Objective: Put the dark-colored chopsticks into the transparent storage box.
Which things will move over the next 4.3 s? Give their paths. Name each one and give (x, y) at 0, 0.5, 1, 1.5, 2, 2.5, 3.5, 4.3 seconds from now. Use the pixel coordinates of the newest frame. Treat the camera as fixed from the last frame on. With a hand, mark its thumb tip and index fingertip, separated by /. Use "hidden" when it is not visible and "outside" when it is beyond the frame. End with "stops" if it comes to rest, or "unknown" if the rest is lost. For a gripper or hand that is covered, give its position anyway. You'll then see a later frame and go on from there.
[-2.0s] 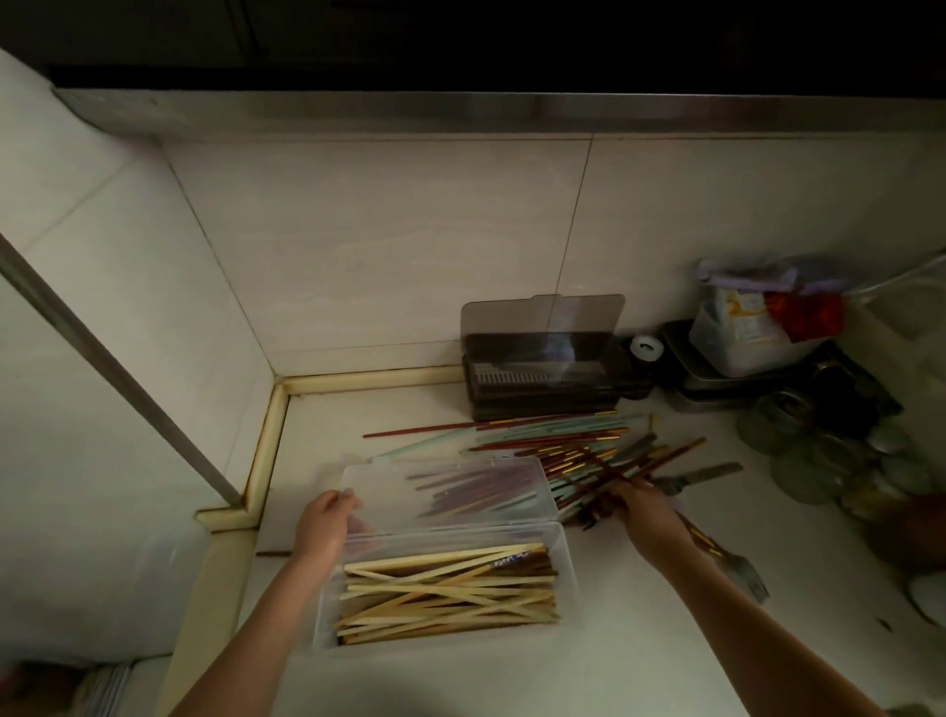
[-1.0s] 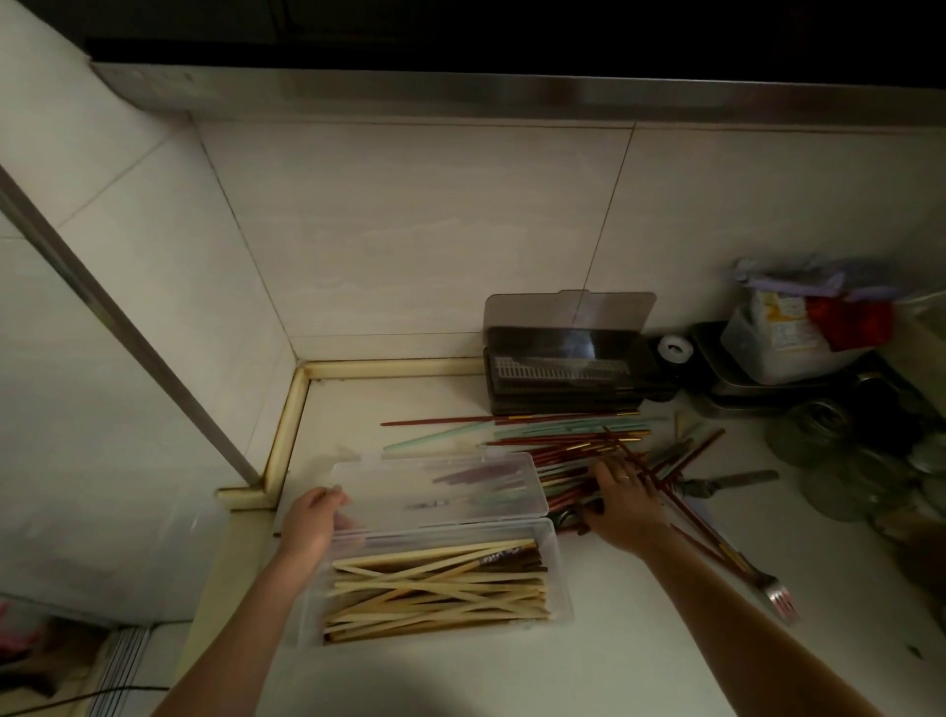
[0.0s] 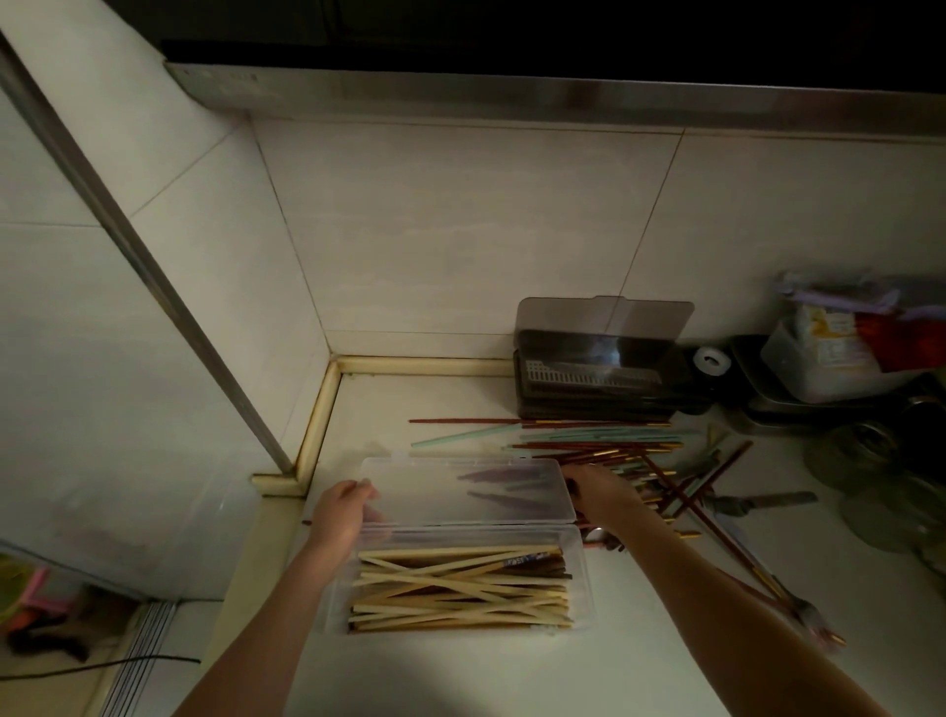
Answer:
wooden chopstick with blue print: hidden hidden (546, 474) (599, 477) (609, 456) (433, 602) (443, 605) (443, 605)
pile of red and green chopsticks: (624, 466) (623, 465) (618, 471) stops
right hand: (553, 497)/(551, 495) (567, 501)/(561, 470) (602, 476)/(598, 453) (636, 479)/(637, 469) (647, 484)/(633, 441) (512, 560)/(488, 541) (647, 517)/(635, 462) (647, 528)/(623, 484)

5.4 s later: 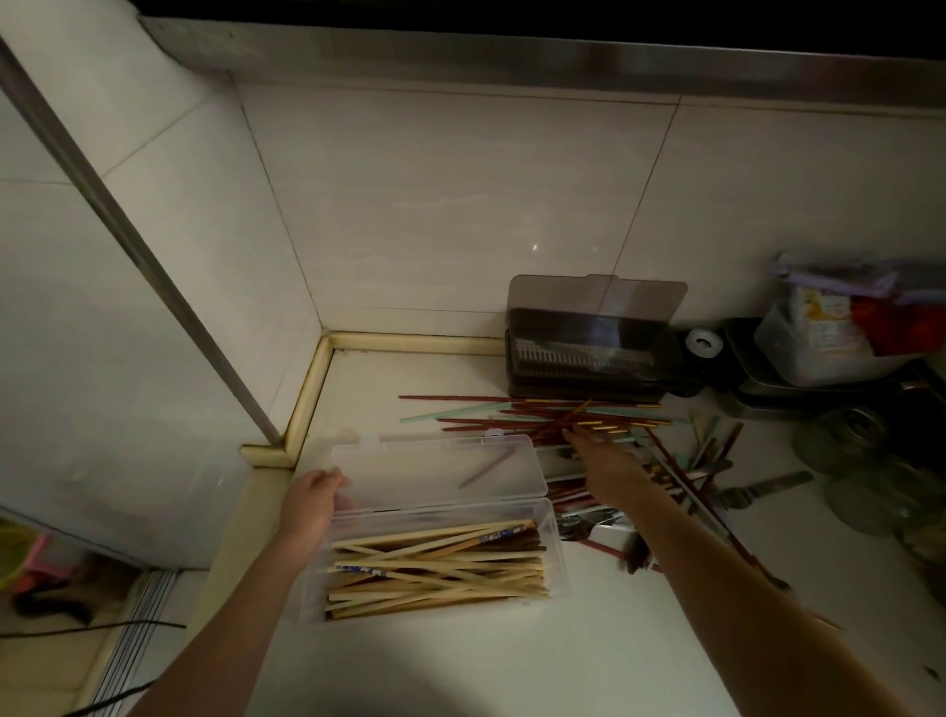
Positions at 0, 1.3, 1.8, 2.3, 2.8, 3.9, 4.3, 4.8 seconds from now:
clear plastic storage box: (435, 544) (433, 544) (433, 543) (426, 452) (375, 426) (358, 439) stops
left hand: (336, 470)/(351, 484) (338, 473)/(353, 485) (335, 471)/(347, 481) (275, 404)/(322, 413) (372, 440)/(349, 422) (319, 445)/(332, 449) (313, 435)/(314, 439) (318, 429)/(324, 446)
right hand: (591, 470)/(566, 426) (673, 547)/(672, 504) (519, 506)/(537, 514) (532, 454)/(530, 450) (422, 471)/(442, 455) (560, 477)/(559, 458) (550, 487)/(543, 449) (490, 475)/(484, 426)

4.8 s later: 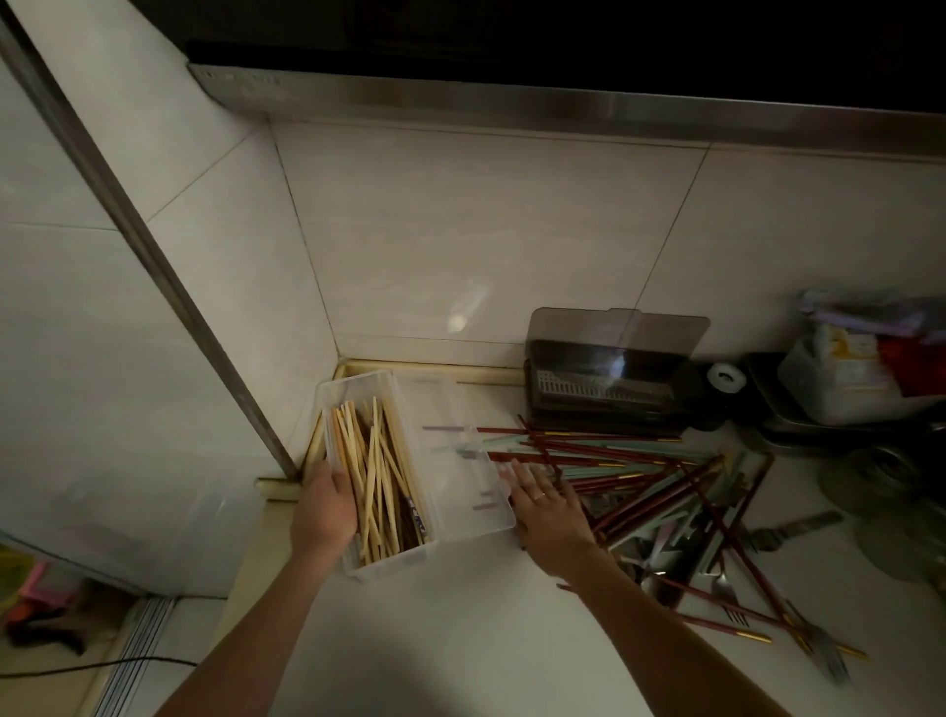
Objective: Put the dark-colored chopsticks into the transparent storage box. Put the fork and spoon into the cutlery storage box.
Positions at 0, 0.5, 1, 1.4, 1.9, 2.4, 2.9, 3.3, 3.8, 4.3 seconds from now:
smoky gray cutlery box: (608, 387) (608, 387) (608, 387) (607, 384) (609, 376) (581, 394) (554, 513) (504, 622) (480, 661) (492, 660)
pile of red and green chopsticks: (621, 492) (633, 490) (649, 499) stops
left hand: (338, 464)/(343, 481) (336, 462)/(343, 477) (362, 465)/(338, 425) (361, 460)/(344, 418) (369, 459)/(355, 416) (508, 451)/(459, 375) (432, 470)/(457, 478) (419, 547)/(424, 571) (422, 714)/(393, 577) outside/(400, 573)
right hand: (512, 512)/(505, 461) (551, 499)/(548, 459) (606, 423)/(592, 348) (604, 410)/(597, 355) (630, 402)/(599, 350) (606, 429)/(569, 374) (585, 573)/(550, 508) (501, 710)/(485, 633) outside/(476, 669) outside/(482, 685)

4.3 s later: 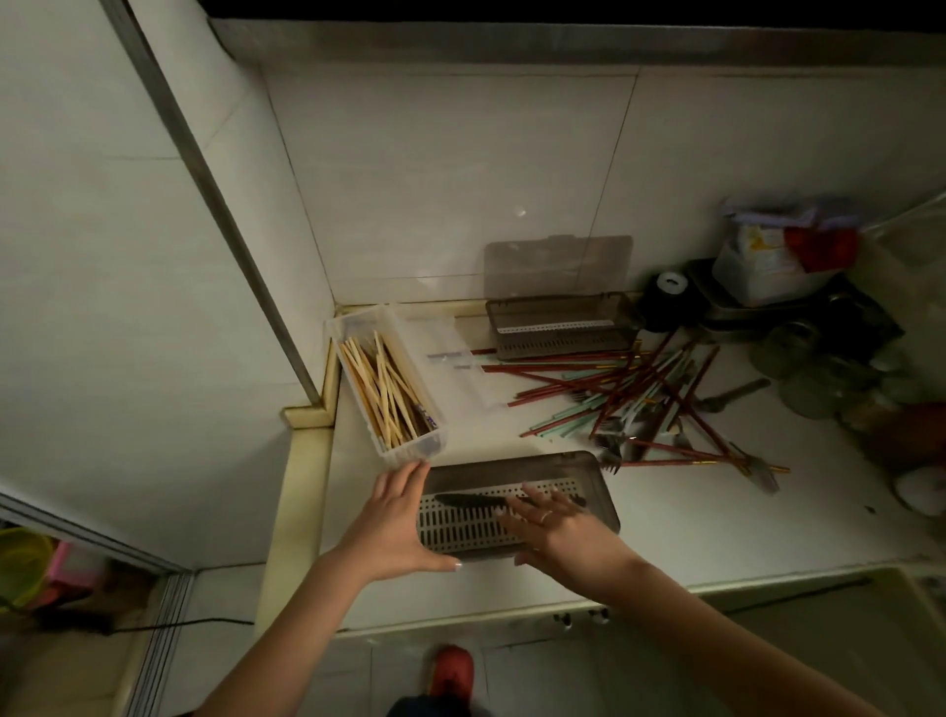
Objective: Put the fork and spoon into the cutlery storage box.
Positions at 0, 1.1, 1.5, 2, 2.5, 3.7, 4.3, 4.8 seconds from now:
smoky gray cutlery box: (510, 506) (505, 494) (508, 494) (510, 493) (508, 492) (515, 472) stops
pink-handled fork: (618, 448) (618, 448) (618, 448) (615, 442) (588, 408) (509, 488) stops
lavender-handled fork: (746, 460) (746, 460) (746, 460) (746, 460) (746, 460) (746, 460) (750, 448) (763, 446)
left hand: (467, 564)/(427, 453) (433, 388)/(414, 397) (429, 394)/(417, 406) (437, 397)/(428, 405) (438, 392)/(431, 400) (439, 374)/(429, 394) stops
right hand: (516, 563)/(505, 522) (681, 450)/(657, 431) (667, 444)/(654, 420) (618, 438)/(601, 415) (600, 411)/(588, 392) (578, 449)/(564, 435) (744, 444)/(728, 444) (738, 441)/(733, 411)

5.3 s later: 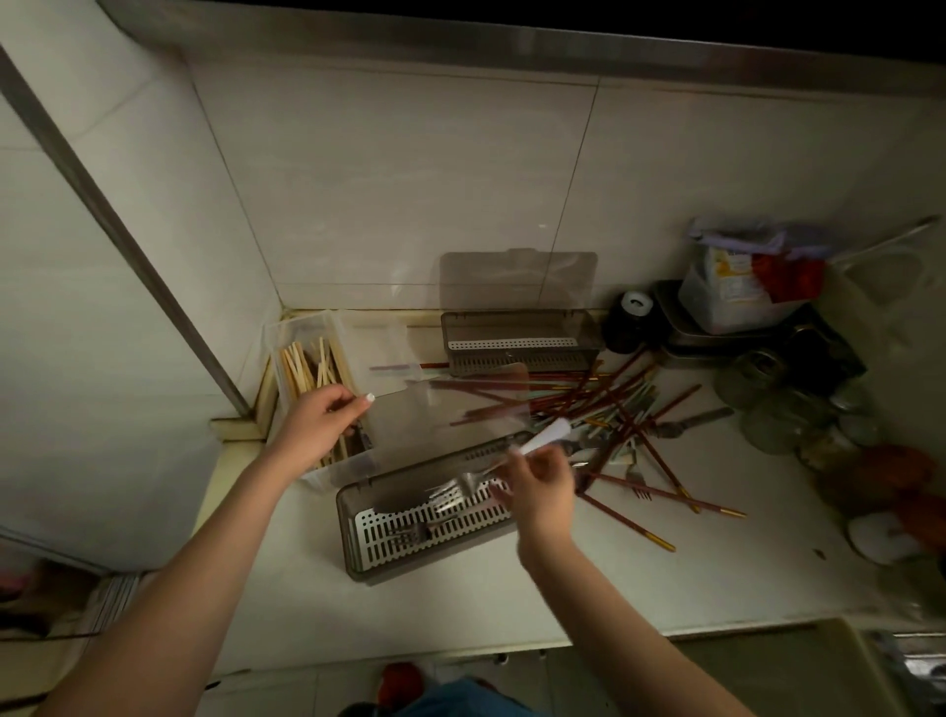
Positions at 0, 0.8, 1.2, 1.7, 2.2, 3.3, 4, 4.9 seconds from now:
lavender-handled fork: (500, 466) (441, 502) stops
cream-handled fork: hidden hidden (581, 458) (585, 455) (571, 436) (536, 420) (443, 482) (443, 482)
pink-handled fork: hidden hidden hidden hidden hidden hidden (600, 452) (593, 434)
left hand: (373, 397)/(366, 416) (364, 408)/(359, 417) (351, 412)/(347, 420) (351, 413)/(346, 421) (351, 410)/(347, 418) (353, 404)/(349, 413) (353, 401)/(347, 415) (346, 405)/(347, 414)
right hand: (512, 453)/(515, 452) (592, 451)/(584, 452) (555, 469)/(560, 452) (565, 448)/(563, 455) (542, 460)/(545, 448) (532, 431)/(526, 429) (590, 447)/(575, 430) (583, 433)/(574, 437)

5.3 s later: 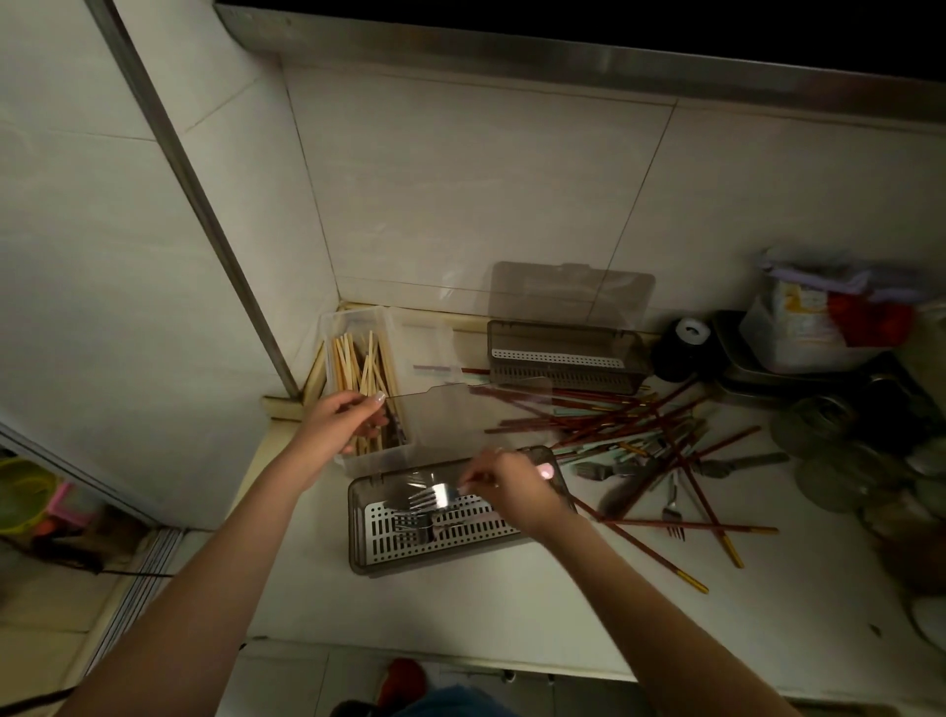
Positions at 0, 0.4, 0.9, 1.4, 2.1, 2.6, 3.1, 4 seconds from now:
steel fork: (612, 469) (614, 468) (617, 467) (619, 471) (629, 449) (491, 490) (476, 493) (476, 493)
right hand: (465, 483)/(460, 484) (564, 453)/(541, 439) (632, 470)/(618, 465) (623, 480)/(614, 455) (623, 456)/(617, 440) (486, 491)/(481, 483) (522, 465)/(509, 456) (662, 500)/(660, 501)

